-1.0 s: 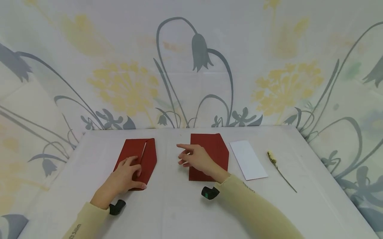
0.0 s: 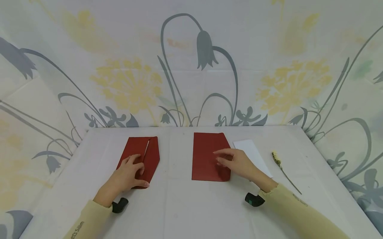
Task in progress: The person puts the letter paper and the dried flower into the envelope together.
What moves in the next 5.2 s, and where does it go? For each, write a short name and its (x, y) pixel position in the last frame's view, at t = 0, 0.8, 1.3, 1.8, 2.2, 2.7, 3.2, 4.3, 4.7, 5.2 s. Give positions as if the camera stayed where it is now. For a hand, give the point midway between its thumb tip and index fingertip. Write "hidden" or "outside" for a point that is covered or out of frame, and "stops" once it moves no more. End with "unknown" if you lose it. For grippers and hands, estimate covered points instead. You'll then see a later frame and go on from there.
left hand: (147, 179) (147, 179) (148, 177) (158, 170) (177, 167) (199, 165) (215, 164) (220, 168) (220, 170) (219, 171)
right hand: (217, 157) (224, 170) (224, 172) stops

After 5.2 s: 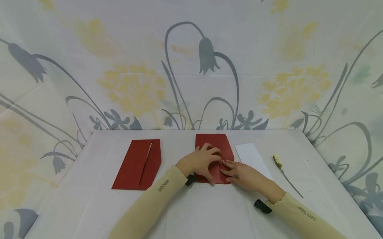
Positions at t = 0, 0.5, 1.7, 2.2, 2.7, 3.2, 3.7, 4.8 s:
right hand: (226, 175) (226, 175) (246, 164) (260, 157) (257, 160) (256, 162) (256, 163) (263, 157)

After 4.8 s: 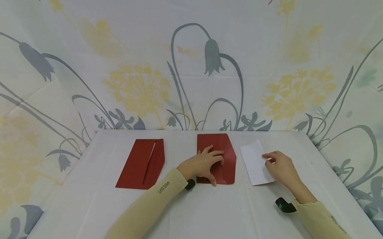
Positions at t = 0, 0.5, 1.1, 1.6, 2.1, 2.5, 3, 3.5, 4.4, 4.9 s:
white folded letter paper: (258, 163) (259, 164) (259, 163) (257, 159) (250, 152) (244, 154) (239, 156) (235, 159) (228, 160) (227, 160)
right hand: (266, 159) (267, 160) (267, 159) (267, 157) (263, 152) (255, 155) (250, 156) (245, 159) (234, 159) (232, 158)

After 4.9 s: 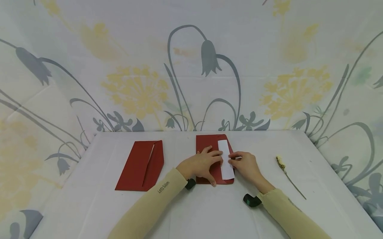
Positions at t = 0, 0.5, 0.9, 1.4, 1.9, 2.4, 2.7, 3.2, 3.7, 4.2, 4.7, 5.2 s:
right hand: (231, 158) (228, 158) (224, 156) (224, 156) (224, 157) (222, 158) (223, 158) (237, 157) (260, 156) (281, 161) (284, 167) (283, 169)

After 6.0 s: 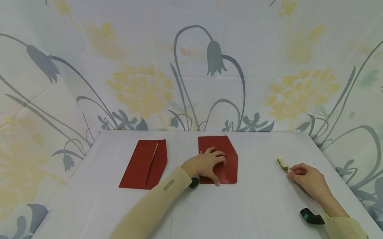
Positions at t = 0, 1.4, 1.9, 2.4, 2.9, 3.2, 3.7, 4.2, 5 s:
dried yellow flower: (293, 177) (260, 168) (245, 162) (232, 160) (230, 157) (228, 156) (228, 153) (226, 160) hidden
right hand: (289, 171) (258, 162) (243, 156) (232, 154) (231, 149) (230, 148) (232, 145) (227, 153) (226, 156)

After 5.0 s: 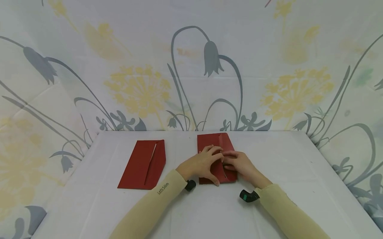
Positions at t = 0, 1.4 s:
right hand: (224, 155) (234, 160)

